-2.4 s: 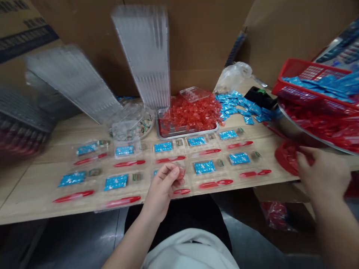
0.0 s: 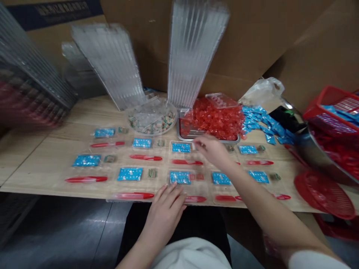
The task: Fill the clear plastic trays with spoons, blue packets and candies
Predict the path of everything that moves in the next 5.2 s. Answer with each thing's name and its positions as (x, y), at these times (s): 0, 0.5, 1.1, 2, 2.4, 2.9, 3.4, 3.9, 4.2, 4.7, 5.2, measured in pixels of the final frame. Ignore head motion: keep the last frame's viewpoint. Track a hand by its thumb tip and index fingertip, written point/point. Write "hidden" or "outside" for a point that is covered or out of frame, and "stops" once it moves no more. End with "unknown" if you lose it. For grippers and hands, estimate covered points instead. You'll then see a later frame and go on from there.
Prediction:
red square candy: (195, 142) (185, 163) hidden hidden hidden hidden hidden hidden hidden hidden hidden
red square candy: hidden hidden hidden (187, 172) (183, 183) (191, 185) (195, 193) (206, 195) (217, 201) (216, 192) (197, 185)
left hand: (181, 205)/(189, 197) (181, 205)/(188, 196) (182, 204)/(187, 198) (183, 180)/(182, 167) (185, 181)/(179, 176) (190, 191)/(189, 185) (195, 196)/(194, 193) (206, 197)/(204, 201) (210, 203)/(209, 205) (215, 195)/(207, 193) (183, 207)/(184, 198)
right hand: (193, 146)/(190, 146) (186, 161)/(182, 159) (185, 182)/(183, 183) (190, 167)/(190, 171) (188, 189)/(183, 173) (192, 180)/(193, 181) (197, 189)/(196, 190) (212, 187)/(206, 190) (310, 173)/(298, 175) (336, 192)/(335, 185) (196, 186)/(193, 183)

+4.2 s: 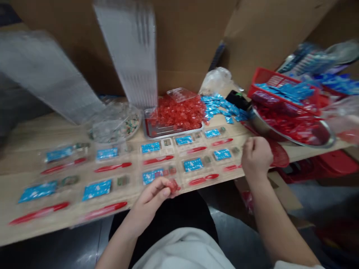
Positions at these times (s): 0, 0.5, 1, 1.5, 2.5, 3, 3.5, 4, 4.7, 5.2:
clear plastic candy tray: (160, 182) (160, 182) (161, 184) (162, 181) (157, 180) (202, 173) (225, 159) (227, 163) (226, 156) (232, 158)
red square candy: hidden hidden hidden (163, 173) (163, 173) (215, 172) (239, 158) (239, 160) (232, 150) (243, 155)
red square candy: hidden hidden hidden (153, 175) (153, 175) (210, 174) (234, 160) (235, 161) (227, 153) (237, 157)
red square candy: (173, 186) (176, 178) (159, 177) (142, 178) (142, 178) (205, 176) (230, 161) (231, 163) (222, 155) (232, 159)
red square candy: hidden hidden hidden (146, 137) (132, 179) (200, 178) (224, 162) (222, 160) (218, 158) hidden
left hand: (169, 189)/(171, 192) (175, 181)/(171, 182) (152, 202)/(153, 194) (149, 202)/(154, 194) (135, 207)/(144, 202) (194, 176)/(193, 155) (225, 154)/(223, 145) (227, 172)/(236, 162) (212, 201)/(216, 176) (230, 182)/(237, 159)
right hand: (247, 140)/(242, 144) (271, 149)/(271, 144) (161, 179)/(158, 176) (146, 141)/(149, 143) (185, 157)/(172, 150) (231, 162)/(222, 157) (254, 159)/(249, 157) (248, 160)/(248, 160) (245, 148)/(244, 150) (261, 158)/(262, 156)

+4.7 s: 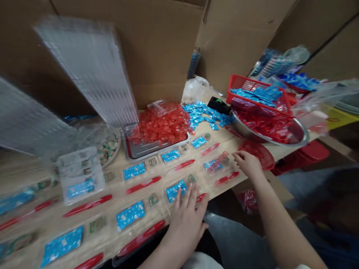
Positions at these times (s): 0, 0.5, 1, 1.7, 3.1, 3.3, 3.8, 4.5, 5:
clear plastic candy tray: (217, 164) (222, 167) (226, 180) (223, 177) (227, 175) stops
clear plastic candy tray: (81, 174) (81, 174) (81, 174) (81, 174) (139, 219) (136, 219) (129, 231) (139, 222) (140, 221)
red square candy: (221, 159) (229, 166) (239, 180) (228, 178) hidden hidden (227, 179) stops
red square candy: (217, 163) (223, 169) (232, 181) (224, 180) hidden hidden (222, 180) stops
red square candy: (213, 167) (218, 172) (226, 182) (219, 182) hidden hidden (217, 182) stops
red square candy: (209, 170) hidden hidden (215, 183) hidden hidden (212, 183) stops
red square candy: hidden hidden hidden hidden hidden hidden (133, 211) (145, 208) (144, 206)
left hand: (208, 224)/(208, 194) (224, 197)/(227, 173) (220, 196)/(227, 181) (192, 219)/(197, 202) (143, 246)/(147, 227) (141, 241)/(148, 226) (143, 214)/(146, 206) (143, 236)/(148, 224) (125, 217)/(127, 202)
right hand: (234, 155)/(232, 157) (249, 166)/(250, 163) (258, 186)/(253, 184) (223, 172)/(221, 166) (167, 131)/(166, 127) (165, 130)/(163, 127) (153, 194)/(148, 189) (157, 188)/(151, 185) (146, 164)/(142, 161)

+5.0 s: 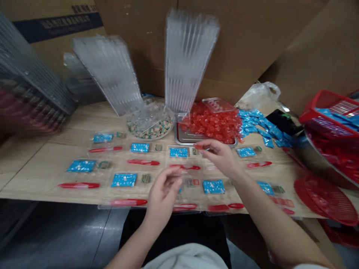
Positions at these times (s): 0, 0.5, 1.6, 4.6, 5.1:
red square candy: (198, 147) (189, 170) (192, 186) hidden hidden
red square candy: hidden hidden hidden (185, 193) (200, 183)
left hand: (180, 183)/(181, 172) (189, 177)/(188, 169) (177, 203)/(180, 199) unknown
right hand: (200, 150)/(195, 146) (198, 176)/(190, 168) (192, 191)/(187, 183) (186, 199)/(180, 189) (205, 184)/(199, 179)

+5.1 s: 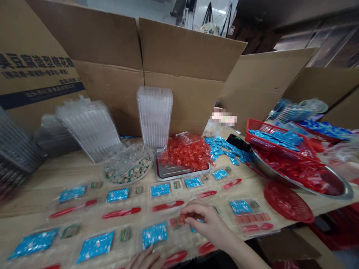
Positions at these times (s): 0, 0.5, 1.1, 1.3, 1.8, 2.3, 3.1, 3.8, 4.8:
clear plastic candy tray: (165, 239) (165, 239) (160, 243) (159, 243) (163, 236) (165, 235) (164, 244) (164, 244) (162, 237)
red square candy: (182, 220) (181, 220) (162, 224) (163, 224) stops
red square candy: hidden hidden hidden hidden hidden (173, 171) (162, 223) (161, 235) (154, 227)
right hand: (186, 219)/(180, 215) (185, 220)/(178, 215) (163, 225)/(158, 224) (164, 225)/(159, 225) (172, 175)/(171, 172) (174, 173)/(171, 174) (167, 229)/(165, 226) (168, 241)/(160, 229) (165, 164)/(164, 162)

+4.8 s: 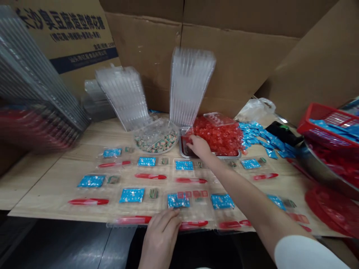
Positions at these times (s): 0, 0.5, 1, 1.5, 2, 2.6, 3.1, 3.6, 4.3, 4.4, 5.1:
clear plastic candy tray: (188, 205) (191, 210) (191, 210) (191, 210) (191, 210) (188, 208) (184, 209) (198, 201) (229, 215) (238, 211) (260, 169)
red square candy: (205, 194) (205, 194) (205, 194) (205, 194) (205, 194) hidden hidden (211, 189) (232, 201) (241, 203) (271, 170)
red square candy: (197, 194) (197, 194) (197, 194) (197, 194) (197, 194) hidden hidden (201, 188) (223, 205) (232, 204) (264, 171)
red square candy: (189, 194) (189, 194) (189, 194) (189, 194) (189, 194) hidden hidden (193, 187) (217, 211) (226, 207) (257, 171)
red square candy: (181, 195) (181, 195) (181, 195) (181, 195) (181, 195) (181, 195) (184, 191) (187, 187) (217, 217) (226, 213) hidden
red square candy: (189, 140) (190, 177) (192, 187) (185, 190) (172, 181) (190, 192) (185, 190) (179, 187) (211, 223) (220, 219) hidden
left hand: (177, 224)/(183, 219) (190, 186)/(187, 172) (192, 189)/(189, 180) (185, 188)/(185, 186) (174, 179)/(165, 178) (171, 226)/(178, 218) (173, 221)/(179, 225) (177, 215)/(184, 218) (212, 210)/(193, 186) (226, 204)/(207, 183) (266, 186)/(268, 175)
right hand: (191, 143)/(191, 141) (196, 185)/(192, 184) (199, 191)/(193, 175) (192, 200)/(197, 201) (197, 152)/(199, 144) (192, 192)/(186, 186) (175, 196)/(172, 195) (226, 203)/(217, 183) (250, 210)/(239, 202) (261, 208)/(249, 200) (281, 172)/(279, 170)

